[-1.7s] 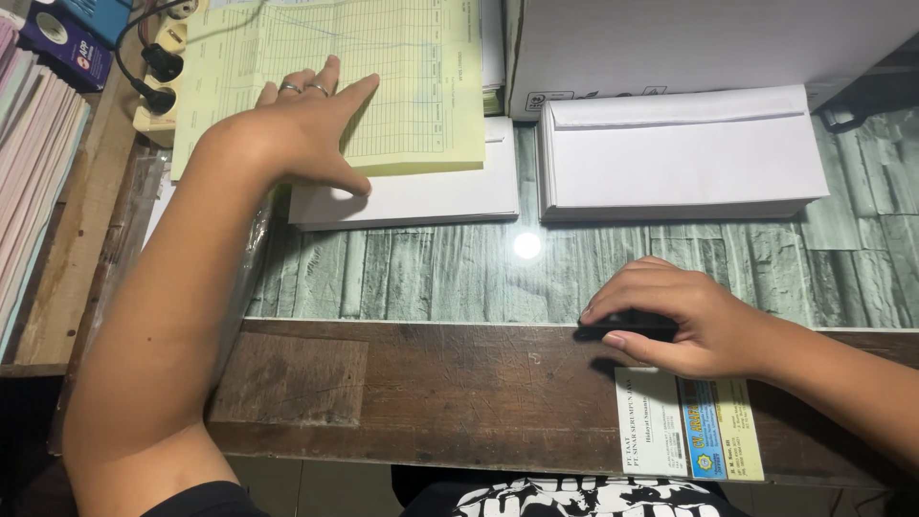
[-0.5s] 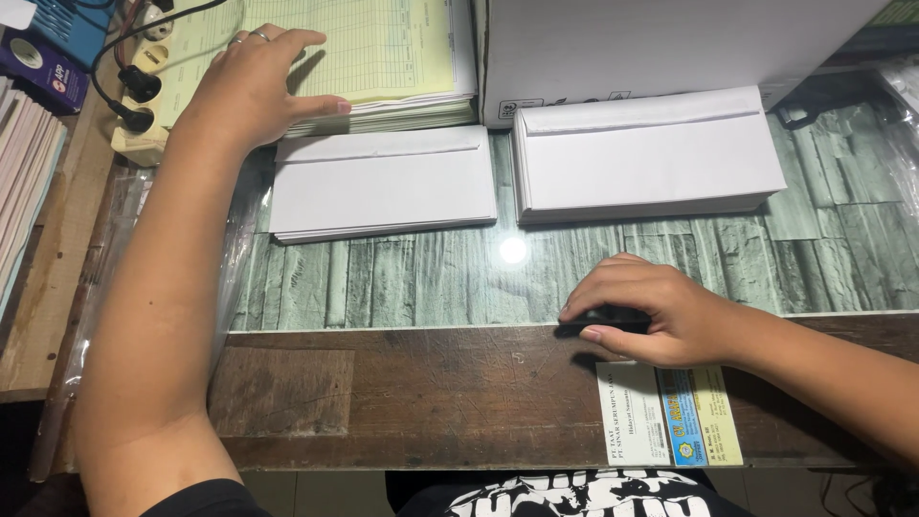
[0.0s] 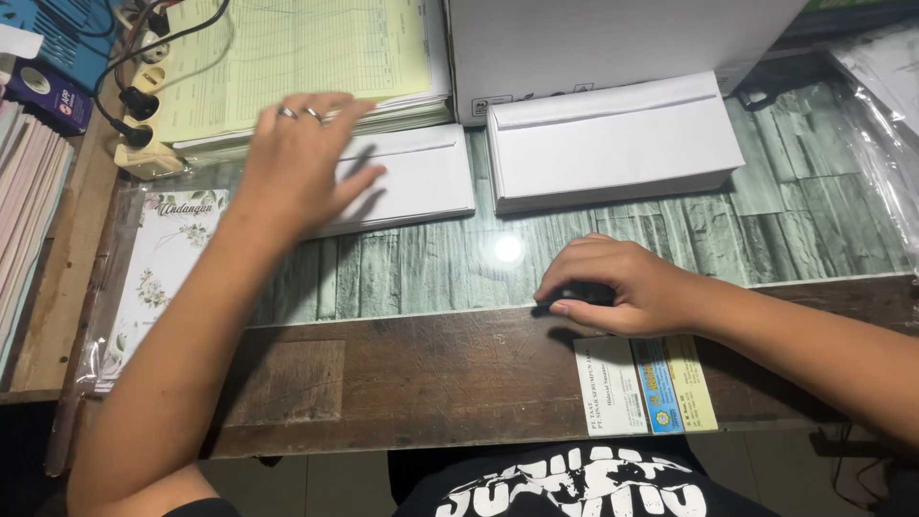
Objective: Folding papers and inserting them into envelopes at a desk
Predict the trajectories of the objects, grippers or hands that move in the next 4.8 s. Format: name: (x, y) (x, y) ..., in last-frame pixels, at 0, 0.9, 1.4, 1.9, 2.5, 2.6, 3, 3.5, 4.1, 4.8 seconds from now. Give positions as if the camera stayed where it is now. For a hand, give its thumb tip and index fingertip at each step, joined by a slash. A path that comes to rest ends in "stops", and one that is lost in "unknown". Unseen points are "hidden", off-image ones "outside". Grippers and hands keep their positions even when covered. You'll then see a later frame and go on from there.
white envelope: (385, 175) (385, 175) (385, 175) (385, 175) (385, 175) (385, 175) (385, 175) (370, 170) (368, 153) (334, 159)
left hand: (377, 176)/(374, 110) (509, 373)/(528, 273) (510, 374)/(528, 274) (511, 375)/(530, 273) (512, 374)/(530, 274) (510, 370)/(528, 274) (405, 205)/(386, 142) (418, 207)/(395, 158) (361, 183)/(366, 169) (312, 154)/(311, 172)
right hand: (553, 306)/(537, 303) (547, 310)/(535, 265) stops

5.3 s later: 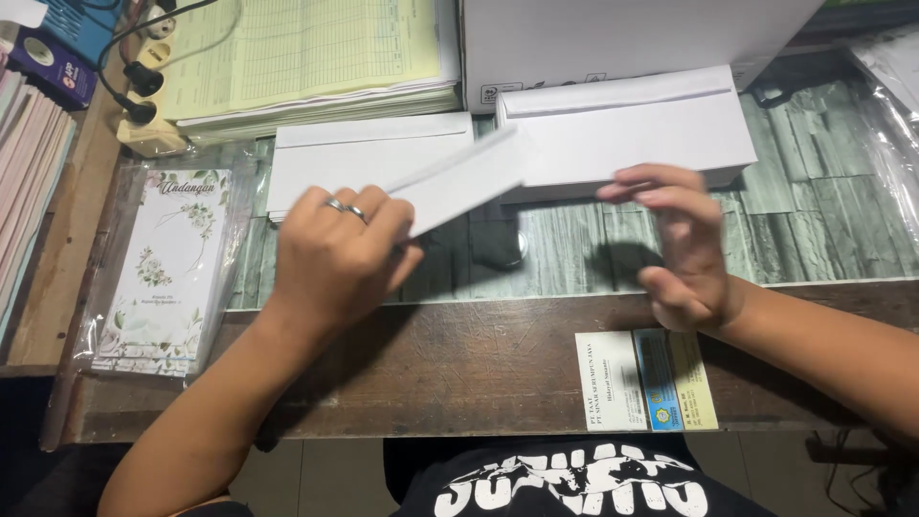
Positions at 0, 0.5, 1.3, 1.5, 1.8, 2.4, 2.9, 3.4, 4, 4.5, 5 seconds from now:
white envelope: (424, 204) (521, 317) (531, 312) (548, 320) (539, 319) (540, 307) (539, 307) (539, 307) (547, 329) (545, 337) (541, 338)
pink printed slip: hidden hidden hidden (520, 275) (516, 273) (524, 266) (530, 266) (529, 266) (532, 286) stops
left hand: (411, 232)/(395, 229) (510, 380)/(501, 345) (468, 266)/(474, 254) (468, 260)/(481, 251) (475, 274)/(481, 255) (490, 335)/(486, 254) (501, 329)/(494, 263) (500, 328)/(496, 260) (497, 297)/(490, 291) (494, 301)/(492, 304) (493, 302)/(495, 301)
right hand: (631, 287)/(633, 211) (583, 299)/(564, 278) (574, 261)/(559, 263) (576, 250)/(561, 250) (555, 304)/(547, 280) (554, 316)/(564, 254) (553, 313)/(568, 259) (552, 308)/(564, 258) (557, 305)/(577, 293) (556, 323)/(560, 275) (559, 326)/(576, 286)

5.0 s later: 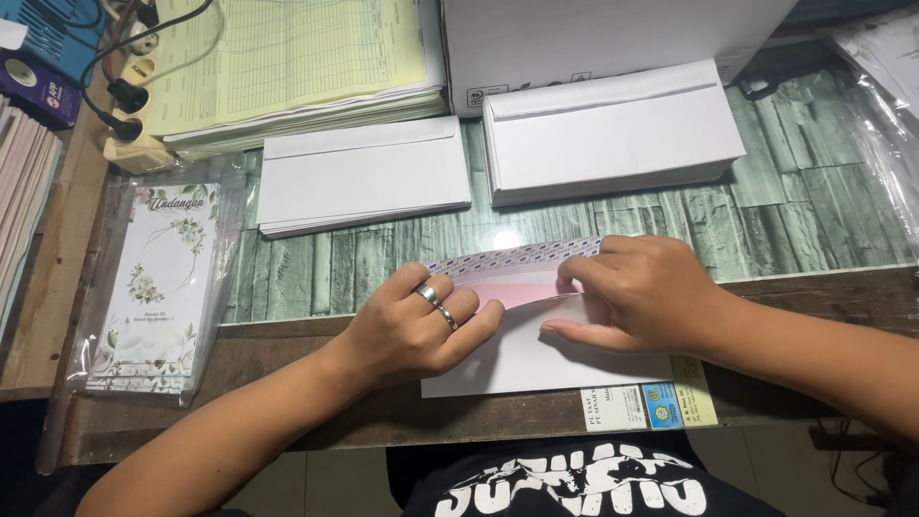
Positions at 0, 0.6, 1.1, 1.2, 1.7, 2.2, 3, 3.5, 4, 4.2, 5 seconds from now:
white envelope: (534, 342) (534, 346) (544, 324) (539, 321) (537, 325) (537, 337) (534, 342) (529, 345) (523, 344) (526, 347) (529, 359)
pink printed slip: (526, 293) (524, 296) (527, 269) (528, 270) (536, 244) (551, 244) (530, 253) (547, 245) stops
left hand: (485, 306)/(488, 305) (488, 306)/(486, 311) (520, 435)/(542, 341) (518, 382)/(540, 345) (516, 366)/(531, 354) (512, 394)/(487, 367) (496, 368)/(501, 307) (489, 394)/(497, 326) (496, 361)/(490, 299) (499, 355)/(484, 306) (491, 370)/(505, 302)
right hand: (553, 328)/(570, 286) (558, 328)/(567, 301) (557, 308)/(558, 313) (556, 304)/(563, 312) (576, 243)/(561, 257) (595, 208)/(574, 194) (563, 312)/(531, 242) (564, 288)/(550, 224) (562, 287)/(550, 244) (564, 288)/(560, 261) (558, 301)/(538, 267)

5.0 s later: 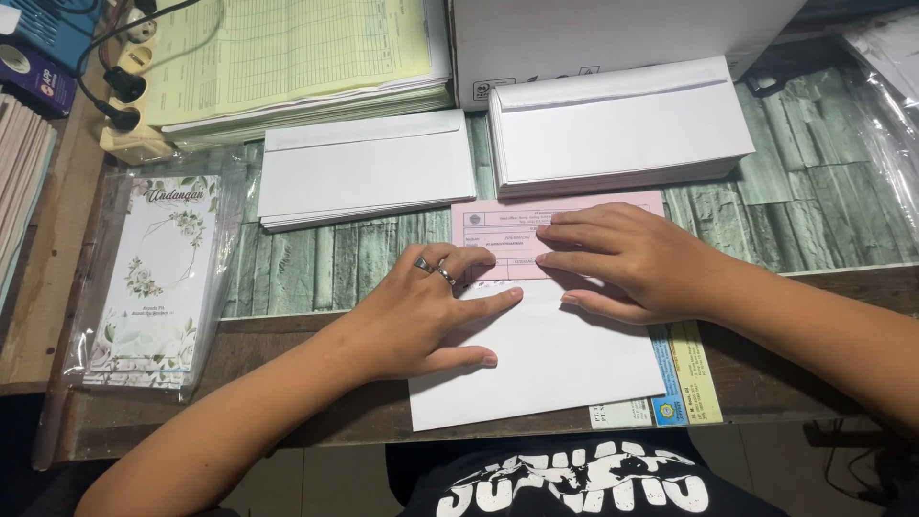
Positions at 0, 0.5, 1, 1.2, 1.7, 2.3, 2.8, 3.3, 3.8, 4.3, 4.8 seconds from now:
white envelope: (536, 355) (535, 370) (538, 375) (538, 375) (540, 375) (540, 376) (540, 376) (539, 377) (541, 380) (534, 381) (535, 387)
left hand: (497, 366)/(511, 297) (498, 389)/(520, 318) (501, 396)/(494, 287) (501, 394)/(492, 284) (500, 394)/(493, 283) (493, 330)/(475, 289) (496, 346)/(482, 293) (489, 324)/(479, 293) (489, 335)/(479, 298) (481, 301)/(484, 294) (497, 371)/(491, 293)
right hand: (566, 297)/(544, 263) (569, 318)/(536, 261) (568, 320)/(530, 258) (567, 319)/(531, 258) (568, 319)/(530, 258) (569, 317)/(531, 258) (574, 334)/(536, 266) (562, 313)/(550, 283) (563, 321)/(552, 286) (563, 309)/(550, 284) (563, 322)/(562, 290)

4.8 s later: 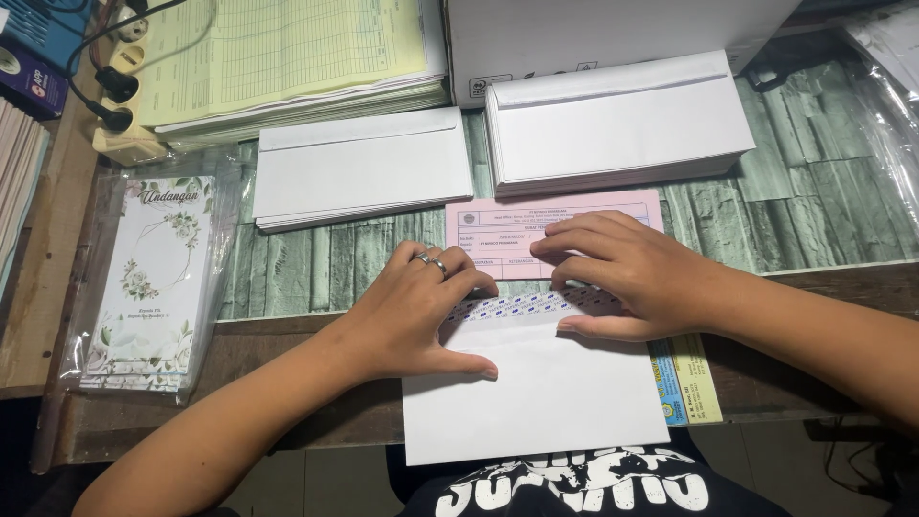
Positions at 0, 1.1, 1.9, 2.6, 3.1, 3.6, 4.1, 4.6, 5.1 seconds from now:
white envelope: (533, 388) (520, 307) (520, 337) (544, 234) (520, 190) (584, 130) (610, 119) (614, 118) (607, 115)
left hand: (494, 372)/(488, 293) (475, 304)/(474, 242) (480, 290)/(451, 296) (425, 218)/(427, 226) (391, 187)/(403, 192) (455, 249)/(454, 207) (454, 250)/(447, 230) (457, 256)/(449, 233) (518, 242)/(482, 138)
right hand: (560, 323)/(560, 290) (594, 256)/(569, 257) (578, 282)/(551, 284) (633, 173)/(637, 129) (633, 184)/(618, 171) (653, 177)/(667, 98) (653, 184)/(705, 114) (655, 176)/(747, 124) (640, 158)/(700, 57)

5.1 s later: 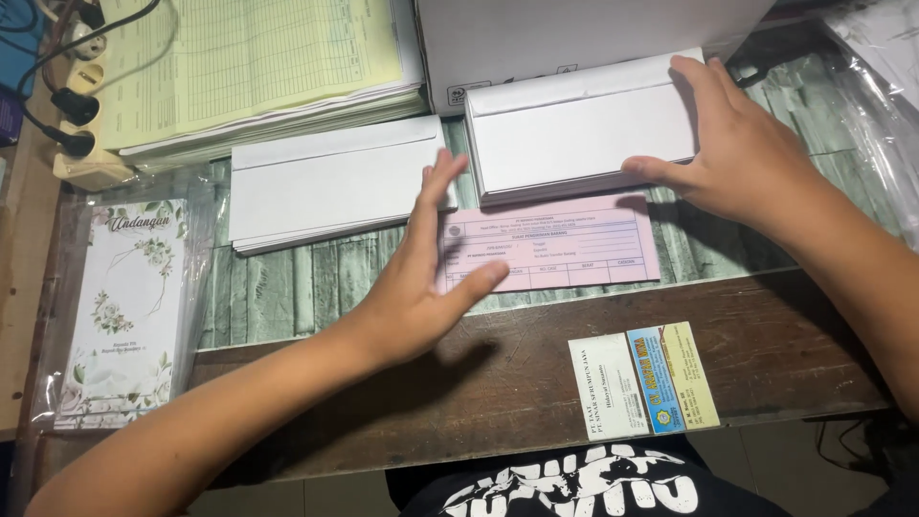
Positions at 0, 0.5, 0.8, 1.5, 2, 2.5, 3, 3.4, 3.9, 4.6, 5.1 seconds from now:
left hand: (503, 265)/(461, 156) (546, 192)/(471, 104) (552, 174)/(469, 101) (540, 175)/(452, 97) (523, 169)/(445, 106) (527, 173)/(454, 105) (526, 173)/(458, 103) (526, 173)/(460, 103) (533, 176)/(465, 101) (526, 191)/(487, 101) (522, 192)/(487, 104)
right hand: (624, 166)/(680, 61) (738, 80)/(723, 51) (725, 87)/(710, 65) (707, 100)/(726, 67) (708, 101)/(721, 81) (717, 96)/(724, 84) (709, 98)/(717, 83) (709, 97)/(713, 84) (709, 98)/(713, 85) (714, 94)/(717, 84) (633, 174)/(675, 85)

